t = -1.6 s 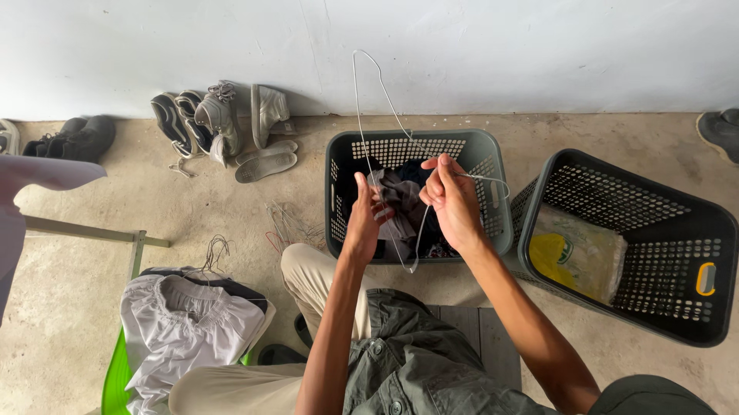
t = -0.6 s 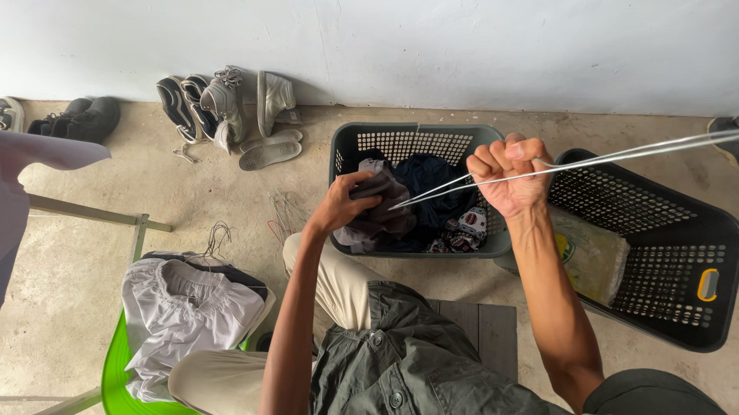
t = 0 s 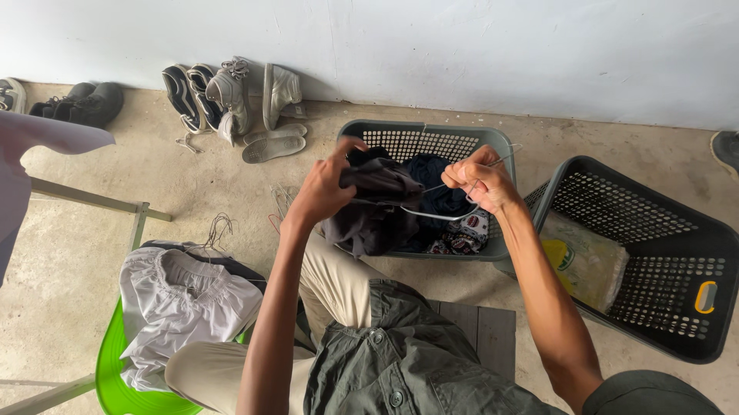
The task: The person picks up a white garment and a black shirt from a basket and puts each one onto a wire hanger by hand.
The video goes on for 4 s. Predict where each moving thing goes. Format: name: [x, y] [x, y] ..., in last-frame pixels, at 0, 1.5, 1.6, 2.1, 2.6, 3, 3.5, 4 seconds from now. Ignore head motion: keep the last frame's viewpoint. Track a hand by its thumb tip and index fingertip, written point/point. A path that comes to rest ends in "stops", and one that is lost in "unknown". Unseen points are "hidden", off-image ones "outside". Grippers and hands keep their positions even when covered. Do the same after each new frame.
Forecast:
silver wire hanger: [445, 198] [413, 183] [408, 172] [401, 156] [407, 151] [408, 173] [407, 166] [406, 167]
black printed T-shirt: [372, 202] [388, 191] [397, 197] [388, 173] [402, 179] [404, 207] [405, 194] [395, 190]
left hand: [352, 188]/[365, 155] [355, 180]/[375, 154] [372, 183]/[380, 164] [449, 228]/[434, 239] [406, 246]/[386, 242] [367, 155]/[346, 147] [403, 187]/[386, 182] [452, 221]/[438, 234]
right hand: [465, 174]/[490, 187] [414, 169]/[428, 194] [418, 161]/[426, 187] [414, 138]/[416, 161] [429, 121]/[431, 145] [419, 156]/[426, 178] [421, 149]/[424, 171] [416, 151]/[422, 172]

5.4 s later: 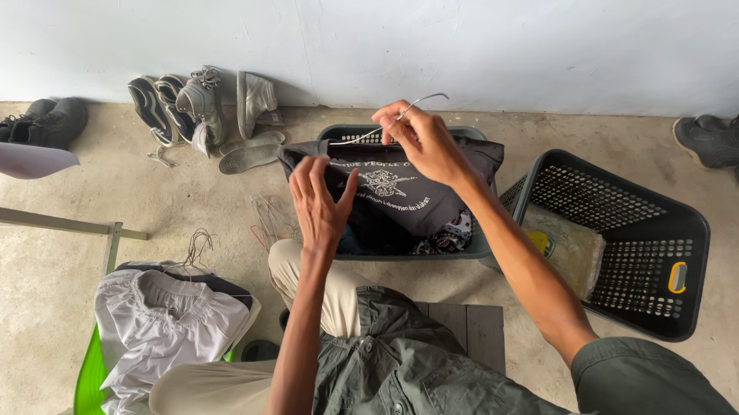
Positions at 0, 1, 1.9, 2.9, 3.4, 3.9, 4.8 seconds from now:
silver wire hanger: [387, 141] [403, 131] outside outside outside outside outside
black printed T-shirt: [393, 187] [407, 179] [331, 119] [277, 43] [274, 63] [254, 86] [149, 162]
left hand: [352, 175]/[324, 159] [383, 171]/[369, 151] [301, 148]/[215, 131] [139, 133]/outside [16, 2]/[16, 13] [99, 130]/[124, 114] [210, 262]/[200, 252]
right hand: [383, 125]/[375, 123] [400, 114]/[392, 127] outside outside outside outside outside

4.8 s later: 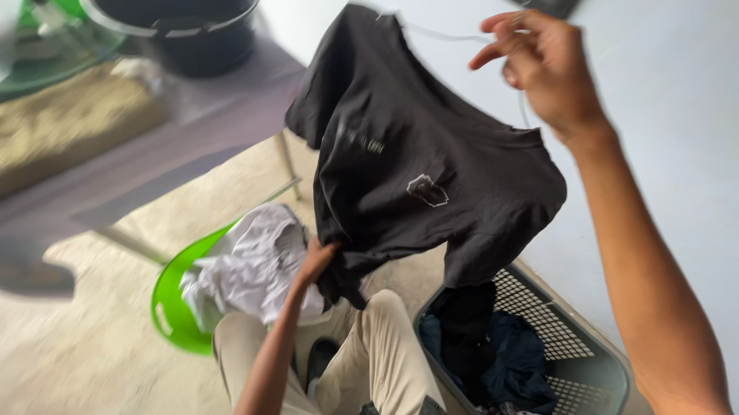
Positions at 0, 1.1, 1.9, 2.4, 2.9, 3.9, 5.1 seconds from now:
silver wire hanger: [473, 63] [272, 234] [246, 208] [212, 215] [266, 214] [290, 229] [317, 234]
black printed T-shirt: [404, 167] [252, 264] [255, 261] [233, 290] [239, 247] [259, 264] [269, 263]
left hand: [336, 244]/[336, 231] [207, 280]/[189, 279] [205, 300]/[197, 305] [195, 304]/[190, 287] [206, 313]/[185, 291] [221, 234]/[213, 222] [324, 312]/[316, 296]
right hand: [497, 28]/[480, 37] [302, 226]/[298, 228] [285, 213]/[286, 220] [271, 187]/[277, 208] [296, 203]/[292, 206] [325, 233]/[315, 240] [336, 233]/[337, 237]

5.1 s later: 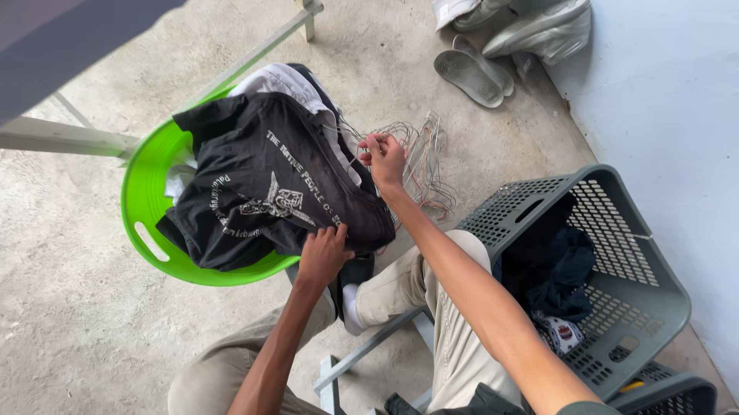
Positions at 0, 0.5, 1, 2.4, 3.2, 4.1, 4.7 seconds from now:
black printed T-shirt: [271, 184] [276, 175] [282, 156] [305, 155] [298, 173] [343, 182] [343, 182]
silver wire hanger: hidden hidden hidden [418, 167] [465, 138] [523, 220] [527, 226]
black shorts with white piping: [533, 248] [533, 248] [533, 248] [533, 248] [533, 248] [533, 248] [502, 228]
left hand: [354, 253]/[341, 229] [380, 224]/[370, 212] [401, 175]/[383, 140] [372, 190]/[340, 133] [359, 195]/[330, 141] [512, 272]/[508, 234] [511, 282]/[508, 244]
right hand: [368, 135]/[368, 138] [413, 164]/[411, 175] [410, 222]/[410, 225] [411, 186]/[412, 191] [483, 167]/[474, 159] [563, 275]/[560, 264] [488, 270]/[490, 271]

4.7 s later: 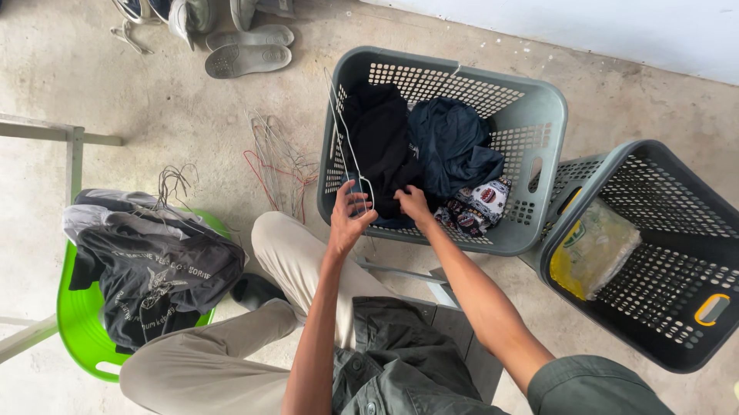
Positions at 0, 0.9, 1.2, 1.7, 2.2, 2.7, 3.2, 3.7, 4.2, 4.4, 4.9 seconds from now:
silver wire hanger: [349, 156] [349, 176] [348, 168] [362, 178] [374, 193] [383, 180] [435, 192] [421, 188] [418, 194] [441, 182] [506, 187]
black shorts with white piping: [381, 144] [454, 181] [430, 179] [404, 206] [411, 209] [412, 208] [412, 208] [409, 209] [395, 213] [392, 207] [389, 196]
left hand: [374, 213]/[353, 181] [364, 215]/[343, 182] [364, 213]/[347, 183] [372, 218]/[358, 200] [386, 232]/[369, 214] [409, 236]/[373, 209] [404, 225]/[378, 207] [389, 218]/[375, 215] [355, 200]/[369, 203] [360, 198]/[370, 197] [367, 197]/[366, 196]
right hand: [397, 190]/[407, 185] [540, 174]/[527, 158] [433, 222]/[433, 199] [421, 257]/[421, 249] [421, 264]/[419, 255] [403, 286]/[417, 210] [455, 202]/[432, 201] [466, 202]/[442, 198] [460, 203]/[435, 197] [485, 198]/[461, 188] [546, 189]/[530, 178]

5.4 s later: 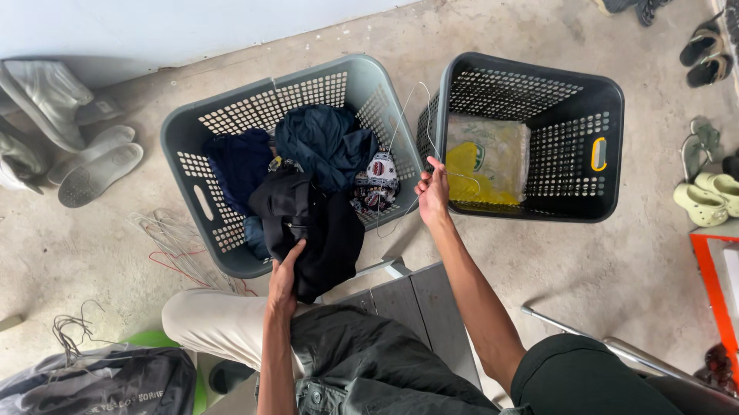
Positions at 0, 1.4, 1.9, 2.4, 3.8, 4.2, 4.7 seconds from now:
silver wire hanger: [410, 156] [433, 166] [427, 165] [426, 170] [437, 191] stops
black shorts with white piping: [309, 231] [316, 229] [315, 229] [316, 228] [325, 245] [315, 258] [312, 299]
left hand: [298, 245]/[291, 242] [299, 242]/[289, 238] [300, 242]/[293, 238] [302, 241]/[295, 236] [306, 235]/[284, 212] [270, 259]/[251, 257] [267, 330]/[262, 327]
right hand: [440, 166]/[430, 159] [459, 170]/[459, 180] [455, 171]/[457, 182] [455, 175]/[458, 185] [346, 307]/[336, 288] [370, 260]/[360, 245] [382, 283]/[365, 274]

